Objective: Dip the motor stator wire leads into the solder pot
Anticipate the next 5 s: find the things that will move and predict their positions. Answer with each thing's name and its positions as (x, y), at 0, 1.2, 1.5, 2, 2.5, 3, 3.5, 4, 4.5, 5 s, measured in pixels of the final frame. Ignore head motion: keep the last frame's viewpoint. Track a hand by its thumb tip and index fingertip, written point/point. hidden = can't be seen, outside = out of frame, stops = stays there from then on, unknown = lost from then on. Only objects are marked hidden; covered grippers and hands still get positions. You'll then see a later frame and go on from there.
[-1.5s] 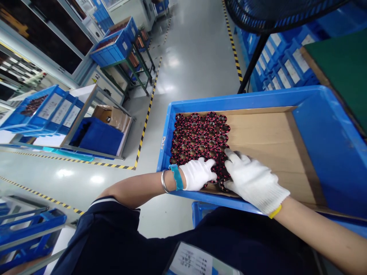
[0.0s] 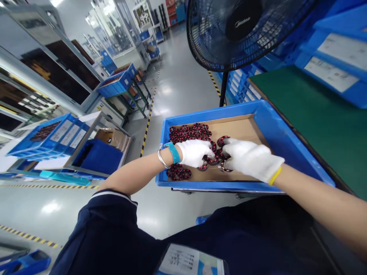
first bunch of red-and-black stators: (217, 155) hidden hidden hidden hidden hidden hidden hidden outside outside
second bunch of red-and-black stators: (194, 134) (211, 138) (199, 146) (195, 145) (194, 144) (197, 145) (201, 142) (205, 144) (238, 129) hidden
left hand: (203, 162)/(209, 161) (209, 156)/(202, 130) (200, 162)/(190, 136) (198, 159)/(191, 135) (194, 157)/(190, 136) (194, 158)/(193, 138) (193, 154)/(196, 135) (198, 155)/(199, 136) (224, 140)/(224, 121) outside
right hand: (223, 162)/(225, 158) (286, 175)/(279, 157) (205, 160)/(201, 136) (199, 158)/(194, 138) (197, 158)/(196, 142) (201, 160)/(200, 144) (204, 159)/(204, 142) (207, 158)/(207, 142) (237, 153)/(237, 126) outside

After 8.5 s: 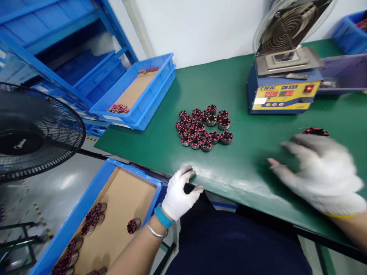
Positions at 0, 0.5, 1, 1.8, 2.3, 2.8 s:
second bunch of red-and-black stators: (196, 134) (196, 134) (196, 134) (200, 123) (182, 130) hidden
red-and-black motor stator: (261, 147) (318, 145) (318, 145) (318, 145) hidden hidden
red-and-black motor stator: (214, 137) (218, 139) (287, 155) (289, 153) hidden hidden
left hand: (198, 185)/(195, 173) (200, 186)/(196, 175) (201, 187)/(196, 175) (203, 135)/(176, 124) (180, 210)/(173, 180) outside
right hand: (267, 161)/(276, 149) (214, 143)/(217, 138) (267, 165)/(271, 147) (206, 134)/(225, 115) unknown

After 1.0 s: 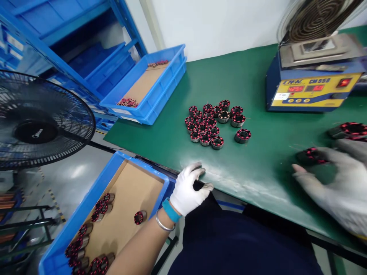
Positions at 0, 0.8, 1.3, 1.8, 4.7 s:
second bunch of red-and-black stators: (204, 131) (212, 119) (193, 125) hidden hidden
third bunch of red-and-black stators: hidden hidden hidden outside (108, 250)
left hand: (210, 185)/(205, 172) (213, 132)/(185, 119) (188, 206)/(181, 176) outside/(98, 261) (129, 249)/(115, 228)
right hand: (287, 167)/(292, 148) (217, 131)/(239, 111) unknown

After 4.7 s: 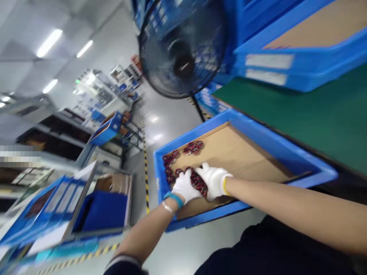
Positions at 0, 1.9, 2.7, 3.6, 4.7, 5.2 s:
third bunch of red-and-black stators: (198, 182) hidden hidden hidden outside outside
fourth bunch of red-and-black stators: (193, 147) (193, 147) (181, 154) (187, 152) outside hidden
left hand: (199, 195)/(191, 171) (191, 170)/(174, 150) (182, 164)/(173, 155) (189, 162)/(183, 150) outside (186, 145)/(177, 140)
right hand: (208, 200)/(196, 175) (245, 171)/(240, 151) (185, 161)/(183, 149) (190, 158)/(191, 151) outside unknown

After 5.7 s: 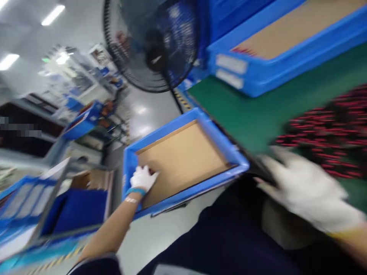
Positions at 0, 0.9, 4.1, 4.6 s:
small bunch of red-and-black stators: (148, 172) (221, 135) hidden hidden
left hand: (161, 172)/(153, 171) (240, 143)/(236, 133) unknown

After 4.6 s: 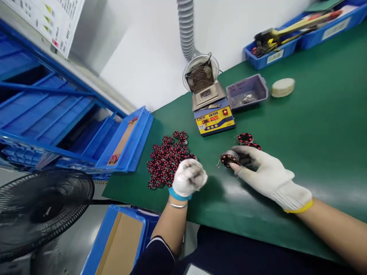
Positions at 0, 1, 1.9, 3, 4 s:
motor stator with wire leads: (230, 159) (228, 159) (225, 161) (204, 83) (192, 109)
left hand: (203, 160)/(204, 170) (225, 172)/(230, 166) (208, 162)/(213, 170) (248, 198)/(241, 185) (206, 158)/(202, 150)
right hand: (230, 162)/(229, 150) (229, 159)/(229, 151) (226, 166)/(231, 153) (201, 90)/(207, 79) (191, 112)/(193, 101)

